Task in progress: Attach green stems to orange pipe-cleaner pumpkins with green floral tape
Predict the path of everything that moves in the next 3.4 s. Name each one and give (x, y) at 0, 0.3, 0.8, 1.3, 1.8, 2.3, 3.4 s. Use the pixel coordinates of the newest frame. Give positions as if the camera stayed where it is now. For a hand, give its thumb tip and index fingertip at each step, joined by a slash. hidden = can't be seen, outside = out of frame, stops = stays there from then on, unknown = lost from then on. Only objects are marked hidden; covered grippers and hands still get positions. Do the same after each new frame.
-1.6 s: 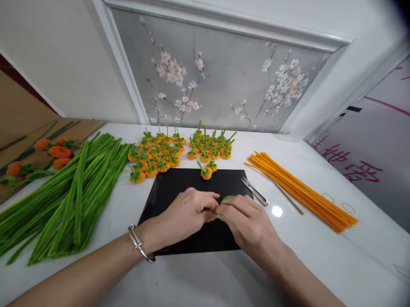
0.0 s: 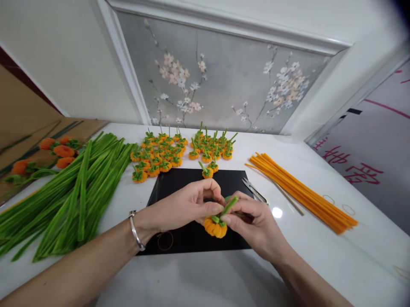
orange pipe-cleaner pumpkin with green stem: (216, 224) (223, 210) (219, 210) (213, 211) (219, 217) (221, 216) (218, 214)
left hand: (226, 204)/(221, 202) (234, 238)/(228, 208) (224, 216)/(233, 216) (229, 209)/(218, 223) (229, 201)/(226, 209) (232, 202)/(229, 194) (218, 211)/(226, 215)
right hand: (222, 216)/(223, 223) (232, 204)/(233, 215) (230, 207)/(233, 214) (229, 212)/(234, 212) (223, 208)/(225, 210) (226, 207)/(225, 213) (228, 207)/(236, 223)

